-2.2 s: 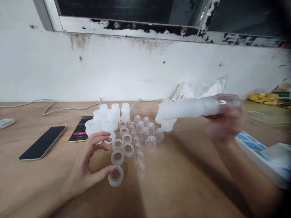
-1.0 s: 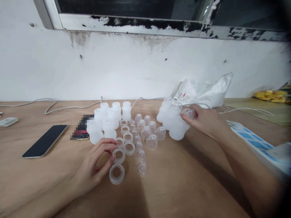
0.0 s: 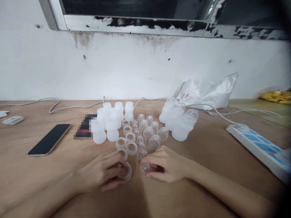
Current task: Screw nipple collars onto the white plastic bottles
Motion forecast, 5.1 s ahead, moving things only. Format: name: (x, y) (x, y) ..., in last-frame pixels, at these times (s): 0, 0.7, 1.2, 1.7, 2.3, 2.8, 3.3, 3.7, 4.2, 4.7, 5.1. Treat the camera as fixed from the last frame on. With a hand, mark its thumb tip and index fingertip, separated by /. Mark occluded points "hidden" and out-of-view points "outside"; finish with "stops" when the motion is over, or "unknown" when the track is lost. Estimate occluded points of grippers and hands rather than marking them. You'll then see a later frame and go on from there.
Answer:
translucent collar ring: (125, 172) (125, 148) (128, 131) (129, 132) (132, 137) (130, 140) (131, 142) stops
clear silicone nipple: (145, 168) (145, 155) (138, 132) (138, 135) (134, 137) (132, 140) (135, 142) stops
left hand: (123, 179)/(127, 177) (119, 154)/(123, 154) (124, 131)/(127, 131) (125, 132)/(128, 133) (134, 140)/(130, 136) (131, 136)/(130, 136) (130, 138)/(134, 140) (139, 146)/(137, 135) (138, 147)/(137, 137) (137, 147)/(134, 136) (136, 146)/(133, 135)
right hand: (148, 175)/(142, 166) (148, 157)/(141, 150) (135, 137)/(136, 127) (135, 139)/(133, 134) (137, 141)/(134, 140) (139, 137)/(134, 134) (139, 142)/(141, 151) (141, 144)/(149, 153) (142, 144)/(152, 155) (143, 144)/(153, 154) (145, 142)/(154, 152)

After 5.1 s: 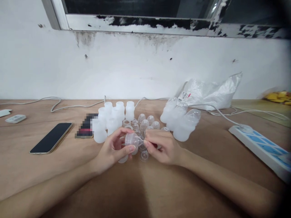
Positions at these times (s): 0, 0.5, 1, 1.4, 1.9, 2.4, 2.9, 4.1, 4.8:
translucent collar ring: (130, 142) (131, 142) (133, 143) (134, 142) (140, 127) (140, 127) (141, 126) (139, 134) (140, 134)
clear silicone nipple: (138, 141) (138, 141) (141, 141) (140, 140) (147, 127) (148, 127) (148, 126) (145, 132) (146, 132)
white plastic bottle body: (112, 126) (112, 126) (112, 126) (112, 126) (112, 126) (111, 128) (115, 128) (120, 140) (119, 140)
left hand: (137, 145)/(135, 135) (138, 147)/(134, 135) (136, 141)/(139, 139) (138, 139)/(136, 135) (116, 124)/(106, 116) (116, 124)/(106, 120) (123, 126)/(123, 121) (128, 144)/(130, 137) (129, 140)/(132, 137)
right hand: (146, 141)/(156, 152) (145, 143)/(156, 155) (139, 148)/(141, 139) (136, 150)/(131, 134) (140, 135)/(139, 121) (140, 135)/(139, 121) (142, 135)/(140, 120) (141, 140)/(136, 130) (141, 143)/(136, 129)

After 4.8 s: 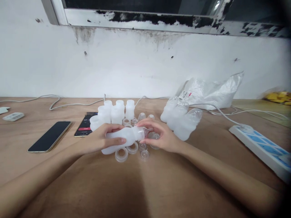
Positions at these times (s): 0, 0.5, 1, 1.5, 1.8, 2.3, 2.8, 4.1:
white plastic bottle body: (119, 139) (117, 141) (120, 142) (118, 144) (120, 143) (117, 141) (121, 139) (121, 134)
left hand: (129, 139)/(132, 136) (127, 139)/(131, 139) (130, 143)/(134, 137) (127, 139)/(131, 142) (130, 143)/(134, 139) (126, 136)/(131, 139) (129, 143)/(132, 132) (129, 141)/(129, 124)
right hand: (141, 142)/(136, 128) (142, 140)/(137, 130) (140, 141)/(137, 132) (141, 147)/(136, 133) (141, 147)/(136, 131) (143, 144)/(140, 128) (139, 142)/(137, 130) (140, 140)/(141, 148)

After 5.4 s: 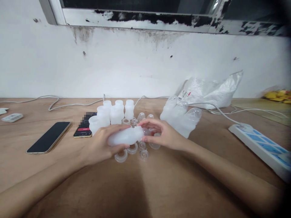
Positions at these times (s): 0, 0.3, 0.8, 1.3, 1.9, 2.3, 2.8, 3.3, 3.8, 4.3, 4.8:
translucent collar ring: (139, 133) (142, 137) (140, 137) (141, 136) (135, 128) (134, 127) (132, 124) (139, 126) (137, 128) (136, 129) (135, 129)
clear silicone nipple: (146, 131) (148, 135) (147, 135) (148, 134) (141, 125) (139, 124) (138, 120) (145, 123) (144, 124) (142, 126) (142, 126)
white plastic bottle body: (123, 137) (125, 141) (123, 140) (126, 140) (123, 135) (122, 134) (120, 132) (124, 134) (123, 135) (121, 137) (121, 138)
clear dome cap: (155, 142) (155, 142) (155, 142) (155, 142) (155, 142) (157, 143) (151, 117) (147, 123) (144, 125) (143, 126) (142, 126)
left hand: (128, 144)/(131, 127) (128, 147)/(133, 129) (129, 146)/(132, 131) (126, 146)/(135, 130) (126, 140)/(127, 125) (125, 140)/(124, 125) (124, 138)/(122, 124) (126, 141)/(126, 126) (126, 142)/(125, 128) (126, 144)/(125, 130) (127, 145)/(124, 130)
right hand: (141, 140)/(138, 129) (139, 132)/(143, 138) (139, 146)/(137, 131) (137, 144)/(141, 136) (155, 141)/(155, 132) (160, 143)/(159, 139) (159, 120)/(152, 111) (149, 128)/(143, 119) (146, 130)/(140, 119) (145, 132)/(138, 119) (143, 132)/(137, 119)

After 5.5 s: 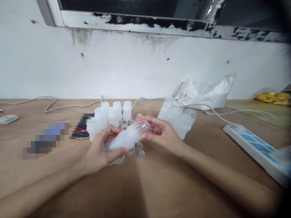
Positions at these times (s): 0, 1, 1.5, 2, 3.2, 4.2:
translucent collar ring: (135, 131) (137, 132) (160, 116) (153, 124) (203, 130) (203, 130)
clear silicone nipple: (142, 127) (145, 128) (171, 111) (162, 121) (209, 126) (209, 126)
white plastic bottle body: (121, 140) (123, 141) (144, 126) (136, 133) (192, 140) (192, 140)
clear dome cap: (143, 127) (146, 128) (172, 110) (164, 120) (210, 126) (210, 126)
left hand: (129, 148)/(124, 136) (132, 150)/(127, 135) (137, 150)/(132, 124) (139, 146)/(138, 129) (117, 165)/(122, 144) (113, 175)/(120, 161)
right hand: (140, 139)/(136, 122) (137, 146)/(139, 124) (163, 125)/(166, 106) (153, 139)/(156, 117) (197, 132)/(207, 107) (141, 202)/(127, 170)

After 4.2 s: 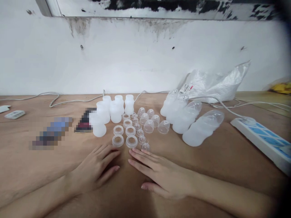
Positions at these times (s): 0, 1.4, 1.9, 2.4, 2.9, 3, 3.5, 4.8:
clear silicone nipple: (145, 147) (145, 147) (146, 147) (139, 143) (137, 137) (137, 138) (135, 142) (130, 145)
left hand: (116, 166)/(123, 154) (120, 174)/(131, 158) (129, 147)/(132, 143) (127, 147)/(130, 144) (125, 145)/(126, 141) (125, 145)/(126, 138) (129, 150)/(133, 136) (123, 143)/(127, 140)
right hand: (143, 191)/(130, 161) (145, 173)/(135, 163) (145, 149)/(147, 147) (145, 146)/(139, 144) (138, 143)/(134, 133) (137, 144)/(135, 134) (135, 147)/(134, 140) (137, 151)/(131, 142)

